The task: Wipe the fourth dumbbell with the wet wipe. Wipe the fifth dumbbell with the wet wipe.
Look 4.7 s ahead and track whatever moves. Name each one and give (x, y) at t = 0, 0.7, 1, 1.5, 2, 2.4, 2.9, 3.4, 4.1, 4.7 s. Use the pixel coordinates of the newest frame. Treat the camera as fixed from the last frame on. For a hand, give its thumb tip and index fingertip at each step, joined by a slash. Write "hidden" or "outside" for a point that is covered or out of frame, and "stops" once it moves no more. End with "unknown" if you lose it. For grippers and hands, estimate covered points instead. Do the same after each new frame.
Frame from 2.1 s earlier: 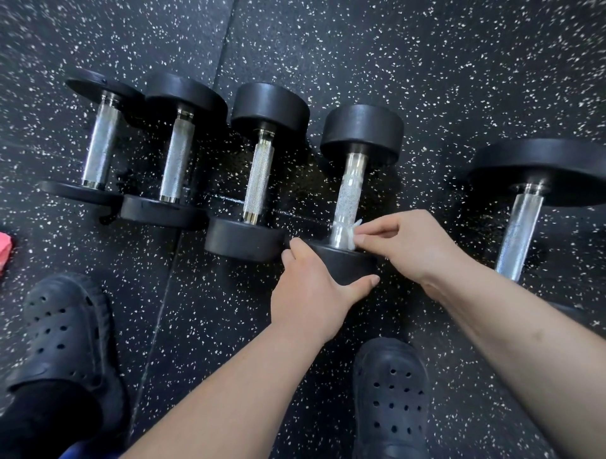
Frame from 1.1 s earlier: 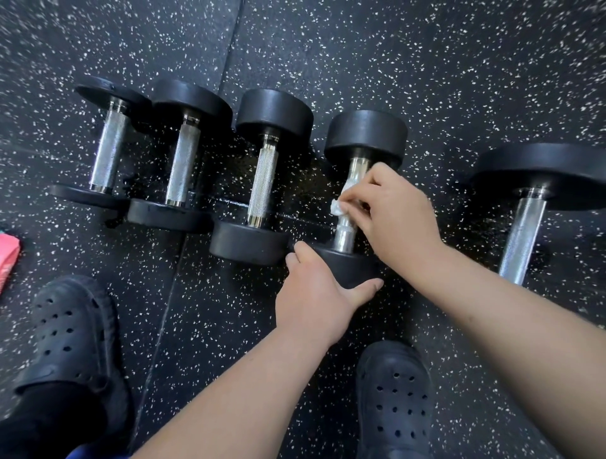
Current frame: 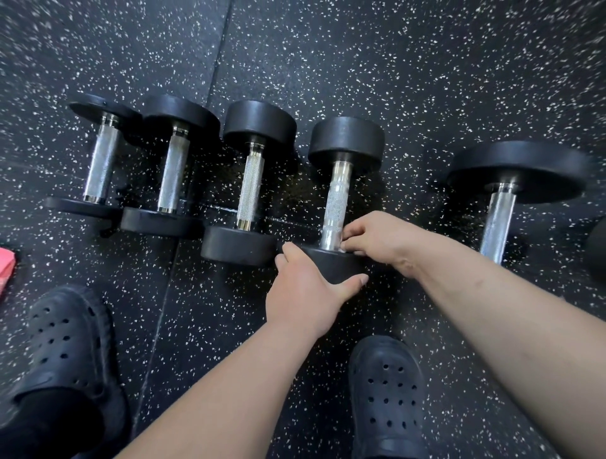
white wet wipe: hidden (359, 218) (458, 214) outside outside (550, 203) (554, 207) (530, 188) (517, 198) (515, 191)
left hand: (367, 277)/(304, 258) (375, 291)/(300, 247) (453, 312)/(363, 250) outside outside/(529, 235) (559, 271)/(459, 221) (499, 241)/(426, 242) (473, 242)/(437, 238) (484, 251)/(443, 238) (483, 252)/(445, 238)
right hand: (342, 249)/(339, 252) (365, 219)/(365, 221) (467, 220)/(460, 213) outside outside (554, 204)/(547, 204) (559, 211)/(560, 208) (536, 194)/(532, 190) (517, 220)/(515, 188) (502, 227)/(508, 187)

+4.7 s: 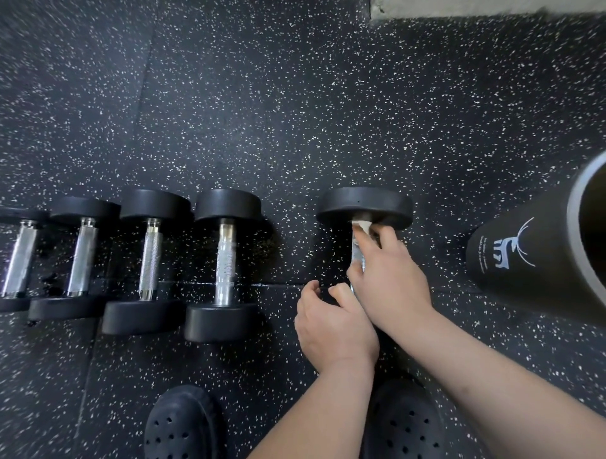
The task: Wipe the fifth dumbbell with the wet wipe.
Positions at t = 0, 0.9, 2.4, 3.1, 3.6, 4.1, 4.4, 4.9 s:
white wet wipe: (362, 227) (371, 235) (348, 239) (346, 238) (362, 232) (342, 234) (339, 241) (340, 246)
right hand: (357, 260)/(358, 224) (370, 255)/(366, 227) (375, 238)/(354, 234) (369, 240)/(348, 235) (366, 241)/(361, 233) (360, 255)/(345, 232) (350, 253)/(351, 253) (355, 263)/(344, 249)

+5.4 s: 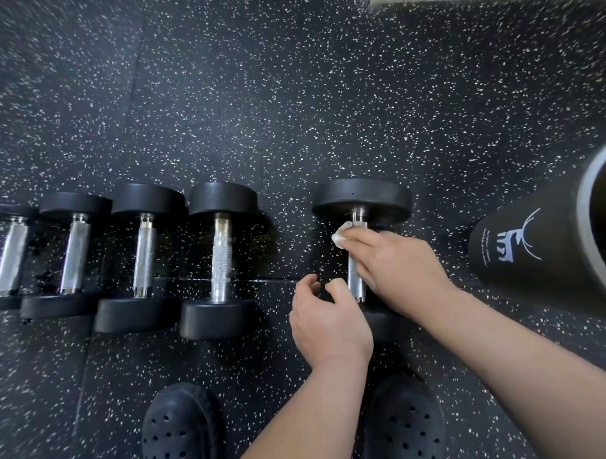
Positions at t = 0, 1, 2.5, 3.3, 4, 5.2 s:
white wet wipe: (341, 235) (352, 232) (369, 229) (347, 234) (345, 249) (374, 254)
left hand: (327, 282)/(317, 273) (325, 284)/(317, 273) (328, 285)/(326, 274) (329, 286)/(329, 277) stops
right hand: (357, 259)/(340, 236) (363, 238)/(360, 226) (366, 236)/(362, 230) (359, 243)/(347, 234) (359, 261)/(342, 254) (373, 262)/(371, 248)

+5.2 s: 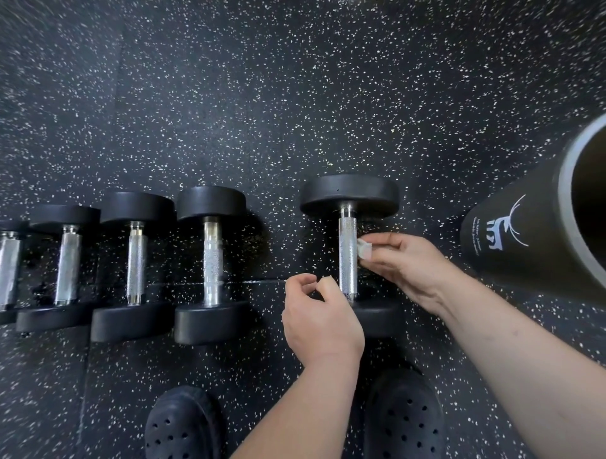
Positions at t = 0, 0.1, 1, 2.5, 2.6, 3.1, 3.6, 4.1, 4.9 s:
white wet wipe: (364, 249) (363, 250) (360, 232) (359, 247) (360, 244) (347, 229) (330, 250) (332, 258) (335, 271)
right hand: (363, 257)/(360, 243) (363, 262)/(361, 244) (360, 235)/(362, 229) (358, 258)/(354, 252) (358, 256)/(353, 248) (355, 230)/(354, 230) (348, 246)/(338, 247) (348, 246)/(333, 250) (342, 257)/(320, 258)

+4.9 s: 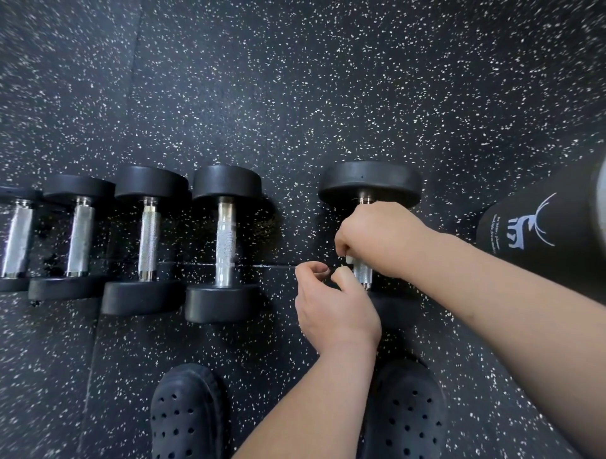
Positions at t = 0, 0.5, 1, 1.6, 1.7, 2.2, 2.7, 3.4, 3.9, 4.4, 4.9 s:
white wet wipe: (349, 259) (352, 254) (355, 244) (352, 236) (353, 245) (353, 249) (366, 256) (377, 242) (376, 246) (374, 251) hidden
left hand: (333, 273)/(328, 268) (312, 283)/(312, 286) (314, 280)/(323, 283) stops
right hand: (358, 246)/(334, 246) (358, 245)/(346, 249) (370, 239)/(362, 237) (368, 234)/(360, 226) (367, 242)/(359, 236) (352, 251)/(364, 247) (373, 261)/(374, 257) (378, 244)/(380, 240) (375, 250)/(374, 247) (371, 255)/(371, 247) (369, 276)/(365, 267)

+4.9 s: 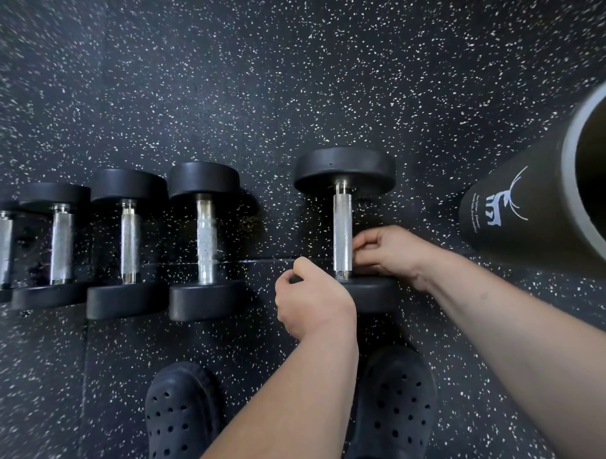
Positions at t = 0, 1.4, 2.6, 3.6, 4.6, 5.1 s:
white wet wipe: hidden (322, 231) (327, 265) (327, 235) (338, 257) (343, 266)
right hand: (352, 264)/(347, 255) (327, 223)/(320, 226) (333, 254)/(322, 263) (337, 241)/(337, 241) (347, 264)/(339, 259) (353, 269)/(347, 264)

